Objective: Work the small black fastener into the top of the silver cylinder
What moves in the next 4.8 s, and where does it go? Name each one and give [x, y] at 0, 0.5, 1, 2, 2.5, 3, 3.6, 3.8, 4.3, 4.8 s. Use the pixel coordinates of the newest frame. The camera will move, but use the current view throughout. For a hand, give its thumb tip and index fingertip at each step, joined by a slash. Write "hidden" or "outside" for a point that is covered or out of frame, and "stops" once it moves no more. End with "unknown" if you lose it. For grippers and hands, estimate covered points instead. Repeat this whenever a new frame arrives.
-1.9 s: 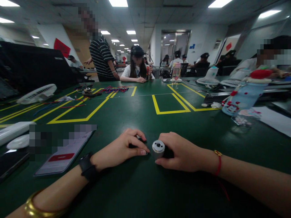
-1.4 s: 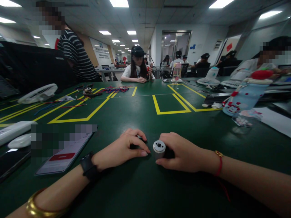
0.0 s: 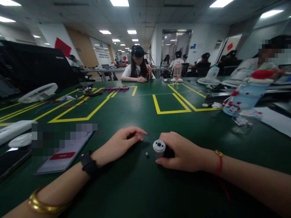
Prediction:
small dark metal fastener: [147, 154] [147, 154] [147, 154] [147, 154] [148, 154] [155, 138] [159, 143] stops
left hand: [142, 135]/[146, 135] [143, 137]/[146, 137] [144, 136]/[146, 139] [148, 153]/[148, 147] [148, 157]/[150, 153] [153, 139]/[158, 137] [157, 141]/[163, 139] [155, 140]/[160, 138] [147, 132]/[149, 134] [147, 134]/[149, 136]

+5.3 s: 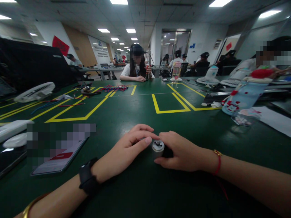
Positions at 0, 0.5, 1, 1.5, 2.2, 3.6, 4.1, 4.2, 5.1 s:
small dark metal fastener: [158, 144] [158, 143] [156, 141] [144, 178] hidden [145, 152] [145, 154] [145, 154] [147, 139]
left hand: [151, 138]/[160, 140] [154, 139]/[159, 144] [153, 139]/[156, 140] [147, 146]/[147, 149] [158, 204]/[158, 185] [144, 156]/[147, 150] [141, 140]/[145, 141] [139, 134]/[143, 135] [147, 141]/[150, 140]

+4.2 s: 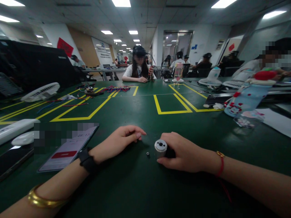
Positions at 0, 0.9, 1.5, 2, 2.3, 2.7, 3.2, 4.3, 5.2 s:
small dark metal fastener: [148, 154] [150, 139] [160, 142] [160, 143] [160, 144] [160, 144] [161, 144] [151, 151] [149, 153]
left hand: [142, 134]/[146, 135] [150, 141]/[153, 140] [157, 142]/[165, 137] [147, 138]/[159, 141] [142, 137]/[149, 137] [140, 135]/[146, 134] [158, 143]/[163, 141] [150, 152]/[154, 152] [134, 122]/[137, 124]

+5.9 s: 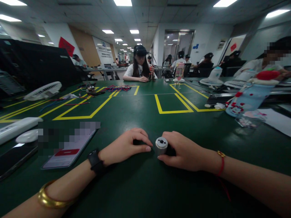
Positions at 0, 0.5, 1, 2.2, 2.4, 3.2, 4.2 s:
small dark metal fastener: [151, 150] [161, 140] [161, 141] [161, 142] [161, 142] [162, 141] [151, 151]
left hand: [151, 148]/[154, 147] [159, 138]/[167, 135] [158, 136]/[165, 142] [134, 120]/[136, 121] [139, 123]/[142, 123] [161, 139]/[164, 141] [152, 151]/[155, 152]

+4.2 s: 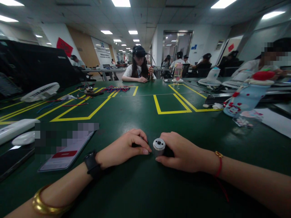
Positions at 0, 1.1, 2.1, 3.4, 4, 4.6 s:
small dark metal fastener: [149, 152] [149, 153] [150, 134] [159, 143] stops
left hand: [150, 152]/[153, 153] [143, 138]/[150, 137] [149, 136]/[152, 135] [144, 136]/[150, 137] [149, 145]/[163, 143] [140, 132]/[144, 131]

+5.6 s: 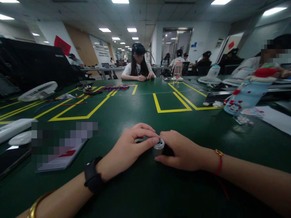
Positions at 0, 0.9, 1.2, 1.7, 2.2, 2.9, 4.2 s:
small dark metal fastener: [159, 141] [149, 152] [148, 153] [148, 153] [148, 154] [161, 141] [159, 142]
left hand: [158, 138]/[161, 140] [149, 151]/[151, 152] [139, 126]/[142, 127] [130, 119]/[134, 119] [147, 157]/[151, 150] [158, 140]/[164, 138] [134, 122]/[137, 121]

